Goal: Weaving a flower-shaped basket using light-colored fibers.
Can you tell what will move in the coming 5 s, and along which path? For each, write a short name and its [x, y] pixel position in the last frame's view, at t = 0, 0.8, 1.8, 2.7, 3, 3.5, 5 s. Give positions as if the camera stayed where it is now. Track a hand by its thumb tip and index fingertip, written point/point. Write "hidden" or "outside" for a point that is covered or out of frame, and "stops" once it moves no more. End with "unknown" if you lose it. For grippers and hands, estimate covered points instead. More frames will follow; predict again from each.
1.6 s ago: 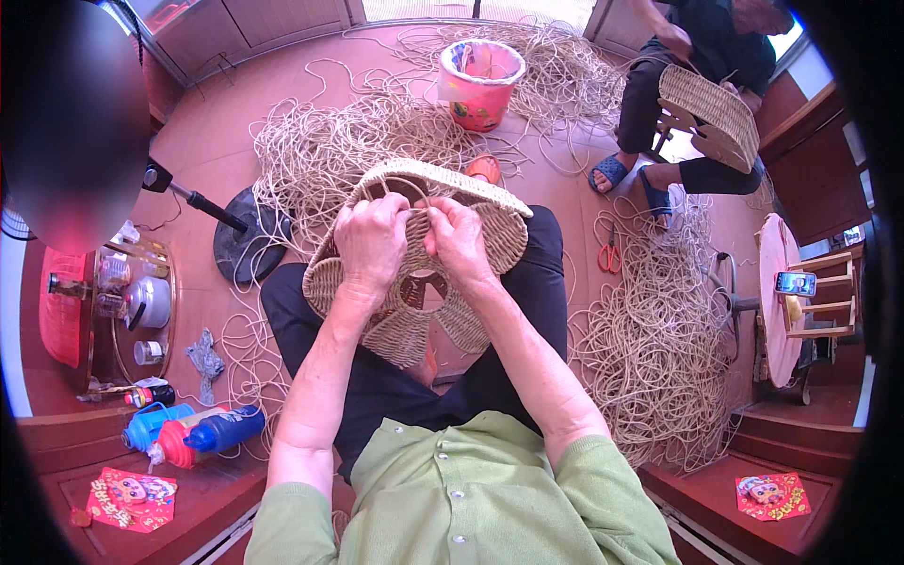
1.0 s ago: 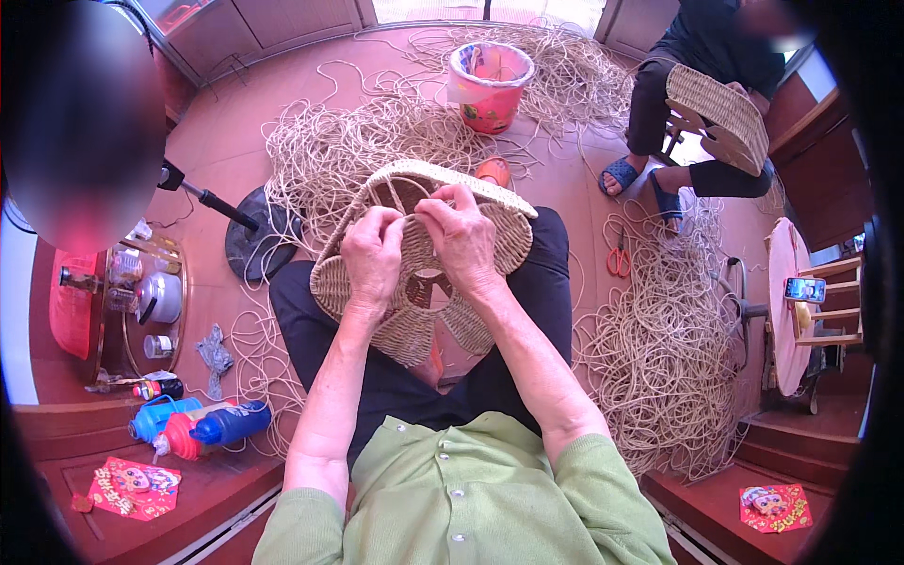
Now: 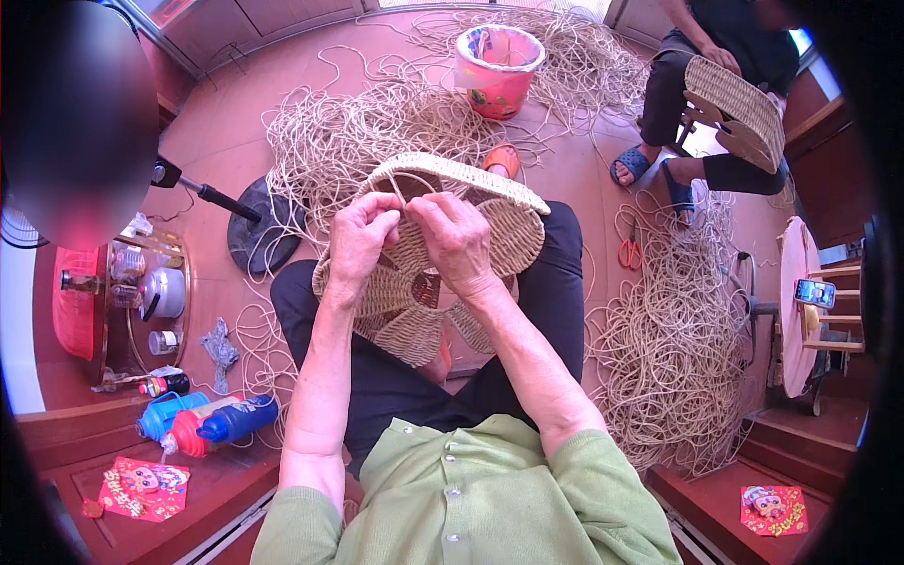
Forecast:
flower-shaped woven basket: [428, 260] [427, 257] [430, 258] [434, 253] [427, 215] [452, 264] [453, 161]
left hand: [396, 210]/[402, 205] [400, 215]/[400, 209] [370, 243]/[372, 227] [446, 273]/[447, 250] [426, 243]/[426, 228] [467, 290]/[452, 284] [449, 174]/[434, 179]
right hand: [418, 214]/[421, 207] [419, 215]/[423, 206] [439, 203]/[450, 194] [427, 162]/[427, 151] [506, 194]/[513, 171] [472, 419]/[472, 407] [548, 129]/[562, 116]

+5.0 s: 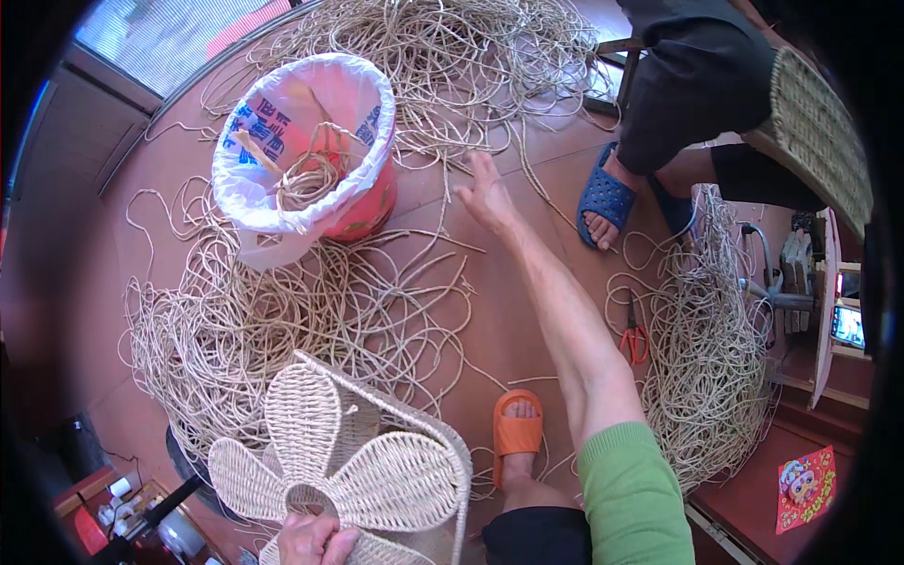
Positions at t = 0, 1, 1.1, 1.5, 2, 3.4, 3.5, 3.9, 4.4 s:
flower-shaped woven basket: [339, 487] outside outside outside outside stops
long light-colored fiber strand: hidden [508, 321] [572, 395] hidden outside hidden hidden hidden outside
left hand: [351, 535]/[338, 537] outside outside outside outside unknown
right hand: [451, 191]/[465, 155] [593, 509]/[593, 500] [626, 530]/[623, 527] unknown

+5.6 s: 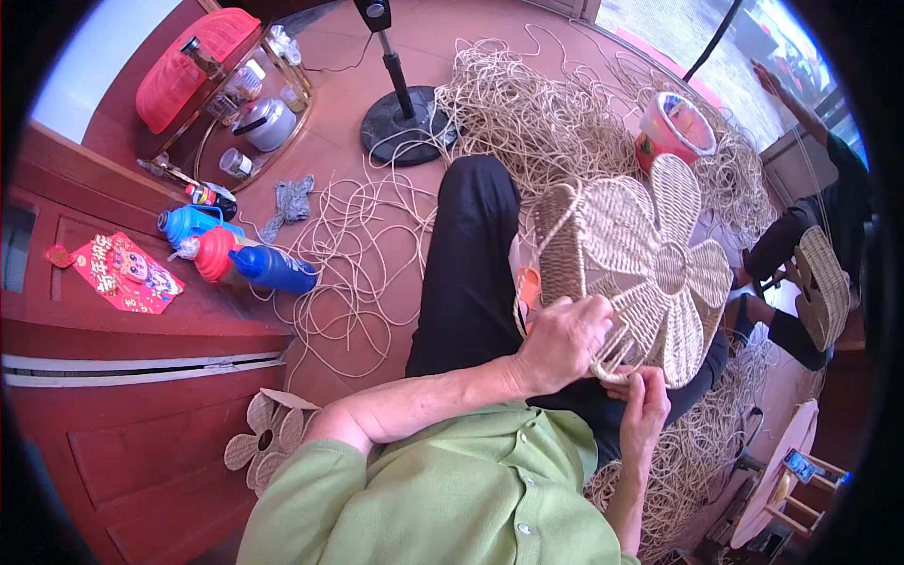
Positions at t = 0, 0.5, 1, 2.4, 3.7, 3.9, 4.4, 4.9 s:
flower-shaped woven basket: [638, 271] [637, 272] [624, 280] [612, 276] [609, 277] stops
long light-colored fiber strand: [558, 226] [502, 247] [484, 266] [458, 251] [491, 260] [497, 248] [493, 272] [502, 272]
left hand: [606, 323]/[605, 315] [561, 306]/[560, 301] [532, 352]/[536, 343] [522, 332]/[530, 329] [529, 363]/[533, 356] [528, 360]/[534, 353] [513, 375]/[518, 363] [525, 359]/[533, 350]
right hand: [637, 374]/[626, 376] [614, 371]/[616, 367] [592, 396]/[604, 392] [559, 349]/[550, 325] [596, 402]/[597, 386] [588, 373]/[598, 367] [566, 336]/[551, 351] [589, 364]/[578, 382]

